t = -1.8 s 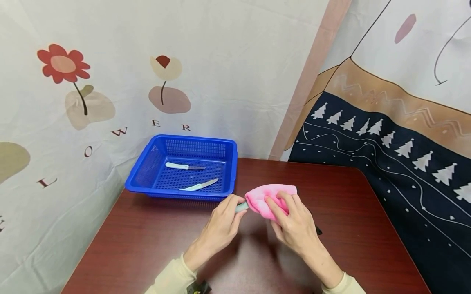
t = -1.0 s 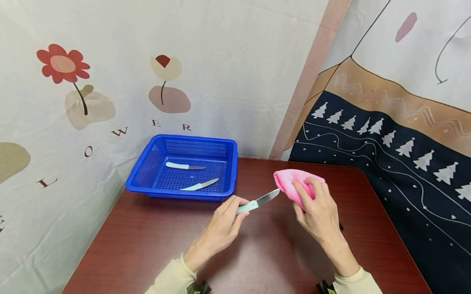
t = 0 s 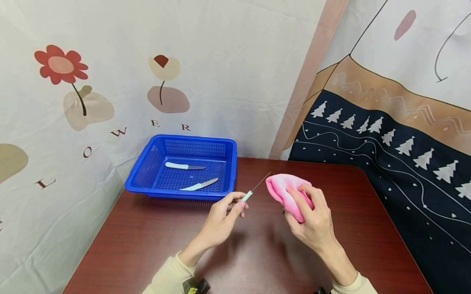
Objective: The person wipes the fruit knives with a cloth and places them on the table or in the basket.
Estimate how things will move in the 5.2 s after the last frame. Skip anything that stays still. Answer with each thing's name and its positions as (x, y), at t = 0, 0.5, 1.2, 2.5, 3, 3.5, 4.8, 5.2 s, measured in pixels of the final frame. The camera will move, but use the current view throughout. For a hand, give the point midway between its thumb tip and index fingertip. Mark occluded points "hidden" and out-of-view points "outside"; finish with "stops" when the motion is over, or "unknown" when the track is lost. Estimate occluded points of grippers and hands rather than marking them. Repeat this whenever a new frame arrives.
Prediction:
fruit knife with pale mint handle: (250, 193) (265, 185) (244, 208) (253, 199) (252, 198) (273, 186) (253, 200) (253, 200)
pink cloth: (288, 194) (261, 208) (269, 201) (300, 184) (280, 196) (259, 207) (290, 188) (298, 185)
left hand: (239, 202) (241, 207) (242, 212) (241, 210) (240, 209) (237, 215) (241, 211) (240, 211)
right hand: (282, 199) (256, 216) (263, 207) (291, 191) (273, 203) (252, 216) (282, 193) (290, 191)

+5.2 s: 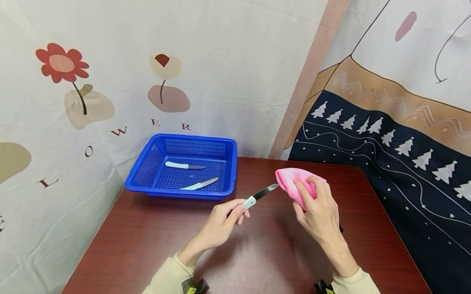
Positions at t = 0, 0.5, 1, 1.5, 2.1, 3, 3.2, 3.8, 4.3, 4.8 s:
fruit knife with pale mint handle: (253, 199) (252, 196) (273, 185) (244, 204) (252, 199) (253, 199) (252, 199) (247, 202) stops
pink cloth: (299, 185) (290, 190) (261, 205) (270, 200) (283, 192) (299, 185) (302, 184) (273, 199) (265, 204) (274, 196)
right hand: (290, 191) (282, 196) (256, 213) (264, 206) (276, 198) (291, 191) (294, 190) (267, 206) (259, 211) (267, 203)

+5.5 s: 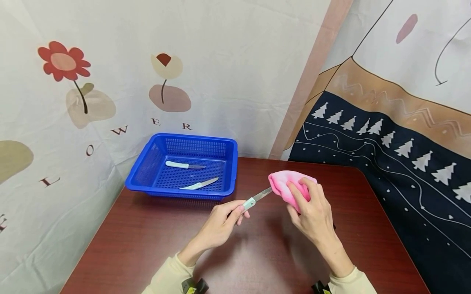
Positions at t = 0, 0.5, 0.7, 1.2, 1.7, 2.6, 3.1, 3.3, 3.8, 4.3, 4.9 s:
fruit knife with pale mint handle: (253, 200) (255, 201) (254, 199) (251, 202) (252, 202) (254, 202) (253, 203) (250, 203) (239, 190) (214, 169) (203, 163)
pink cloth: (292, 187) (304, 184) (304, 184) (275, 198) (265, 203) (282, 192) (294, 188) (297, 187) (303, 191) (311, 194) (315, 197)
left hand: (241, 212) (242, 212) (241, 209) (241, 209) (237, 214) (241, 211) (240, 213) (238, 212) (226, 197) (197, 174) (186, 165)
right hand: (283, 193) (295, 190) (295, 190) (270, 205) (259, 211) (274, 198) (285, 194) (289, 194) (297, 198) (306, 200) (309, 204)

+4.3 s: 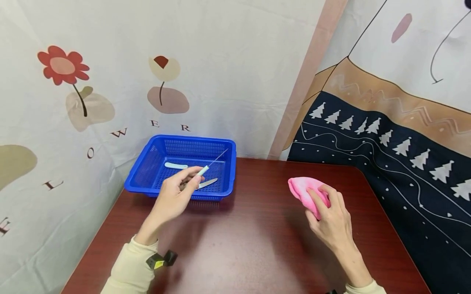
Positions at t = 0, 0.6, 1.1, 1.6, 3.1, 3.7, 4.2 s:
fruit knife with pale mint handle: (206, 168) (198, 163) (193, 164) (191, 183) stops
pink cloth: (308, 194) (313, 196) (313, 198) (313, 198) (304, 179) (290, 169) (283, 167)
left hand: (195, 174) (184, 166) (179, 166) (181, 163) (200, 192) (215, 223) (215, 226)
right hand: (303, 200) (307, 204) (307, 205) (308, 206) (301, 184) (287, 175) (280, 172)

